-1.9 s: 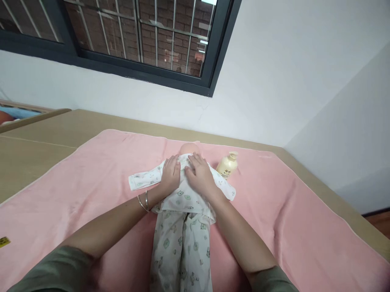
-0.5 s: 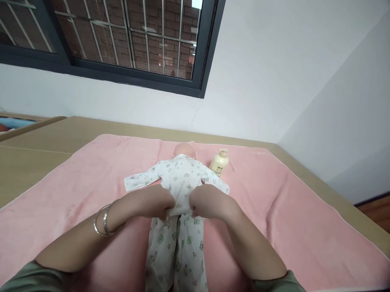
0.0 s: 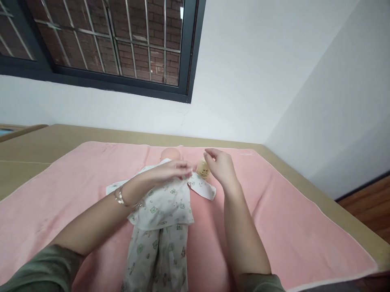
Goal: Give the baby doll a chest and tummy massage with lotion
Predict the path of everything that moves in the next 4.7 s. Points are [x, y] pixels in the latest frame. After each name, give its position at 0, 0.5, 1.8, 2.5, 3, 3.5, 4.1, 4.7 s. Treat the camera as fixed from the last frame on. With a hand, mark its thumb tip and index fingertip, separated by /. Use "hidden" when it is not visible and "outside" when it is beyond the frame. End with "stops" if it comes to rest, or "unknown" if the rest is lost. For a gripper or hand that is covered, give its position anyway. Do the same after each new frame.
left hand: [194, 167]/[194, 172] [188, 140]/[201, 147] [138, 138]/[166, 140] [131, 186]/[154, 163] unknown
right hand: [207, 152]/[200, 153] [199, 154]/[199, 154] [131, 174]/[149, 144] [139, 190]/[158, 154] [93, 238]/[120, 168] [162, 190]/[164, 149] [160, 174]/[160, 166] [166, 169]/[172, 162]

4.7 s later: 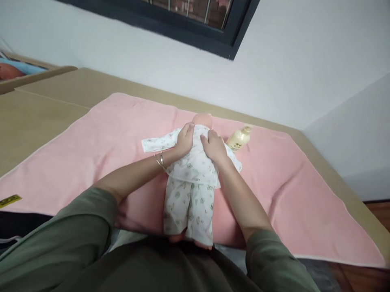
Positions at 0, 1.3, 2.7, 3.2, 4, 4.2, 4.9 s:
left hand: [191, 124]/[197, 126] [192, 128]/[196, 125] [200, 141]/[196, 132] [198, 135]/[196, 132] [197, 134]/[198, 132] [198, 137]/[198, 133] [201, 140]/[200, 133]
right hand: [201, 136]/[205, 130] [197, 142]/[193, 133] [206, 134]/[211, 131] [203, 137]/[207, 131] stops

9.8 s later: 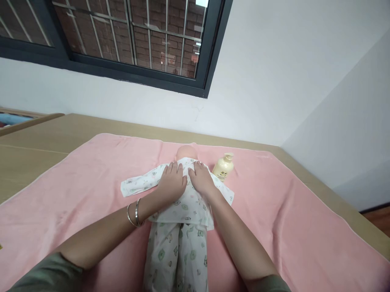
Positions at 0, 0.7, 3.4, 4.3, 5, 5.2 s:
baby doll in white patterned pajamas: [182, 208] [182, 208] [183, 202] [180, 199] stops
pale yellow lotion pump bottle: [224, 167] [224, 167] [224, 167] [223, 166] [217, 156] [216, 155]
left hand: [184, 174]/[180, 164] [180, 168]/[179, 165] [166, 187]/[168, 187] [160, 186]/[163, 187] [160, 186]/[164, 184] [161, 186]/[165, 183]
right hand: [190, 168]/[193, 162] [184, 172]/[185, 162] [195, 181]/[206, 164] [219, 163]/[236, 153] [213, 155]/[218, 146] [212, 156]/[217, 147]

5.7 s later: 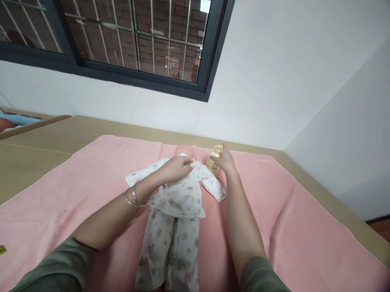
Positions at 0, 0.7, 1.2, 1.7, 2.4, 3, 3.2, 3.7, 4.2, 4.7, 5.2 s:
pale yellow lotion pump bottle: [214, 160] [216, 160] [220, 164] [220, 165] [221, 166] [229, 166] [226, 163] [225, 165] [220, 164] stops
left hand: [191, 168]/[193, 165] [201, 158]/[203, 157] [205, 154]/[208, 154] [206, 154]/[209, 154] [206, 154]/[210, 153] [210, 153]/[213, 153] [212, 151]/[215, 151] [215, 146]/[217, 146] [215, 142]/[219, 148] [190, 148]/[198, 152] [175, 146]/[185, 146]
right hand: [212, 155]/[218, 145] [214, 155]/[218, 149] [217, 159]/[222, 154] [219, 161]/[224, 155] [219, 160]/[225, 155] [228, 161]/[234, 155] [224, 158]/[230, 153] [220, 161]/[225, 155] [232, 157]/[227, 148] [217, 163]/[225, 150] [210, 165]/[221, 154]

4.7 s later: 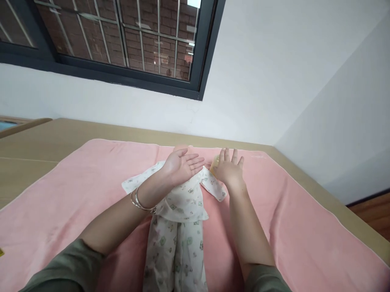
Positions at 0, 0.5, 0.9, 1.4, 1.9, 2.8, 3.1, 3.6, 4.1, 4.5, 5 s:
left hand: [189, 149]/[197, 152] [174, 149]/[184, 148] [184, 157]/[195, 155] [184, 165]/[196, 155] [168, 185]/[186, 162] [172, 156]/[178, 155] [171, 158]/[177, 156] [169, 159]/[176, 157] [174, 163]/[178, 160] [178, 167]/[180, 160] [180, 172]/[178, 162]
right hand: [216, 162]/[223, 149] [209, 165]/[219, 153] [192, 166]/[196, 155] [173, 191]/[191, 155] [161, 226]/[186, 177] [184, 164]/[187, 159] [179, 170]/[175, 162] [176, 174]/[172, 166] [175, 177]/[173, 166] [183, 167]/[186, 159] [186, 164]/[189, 158]

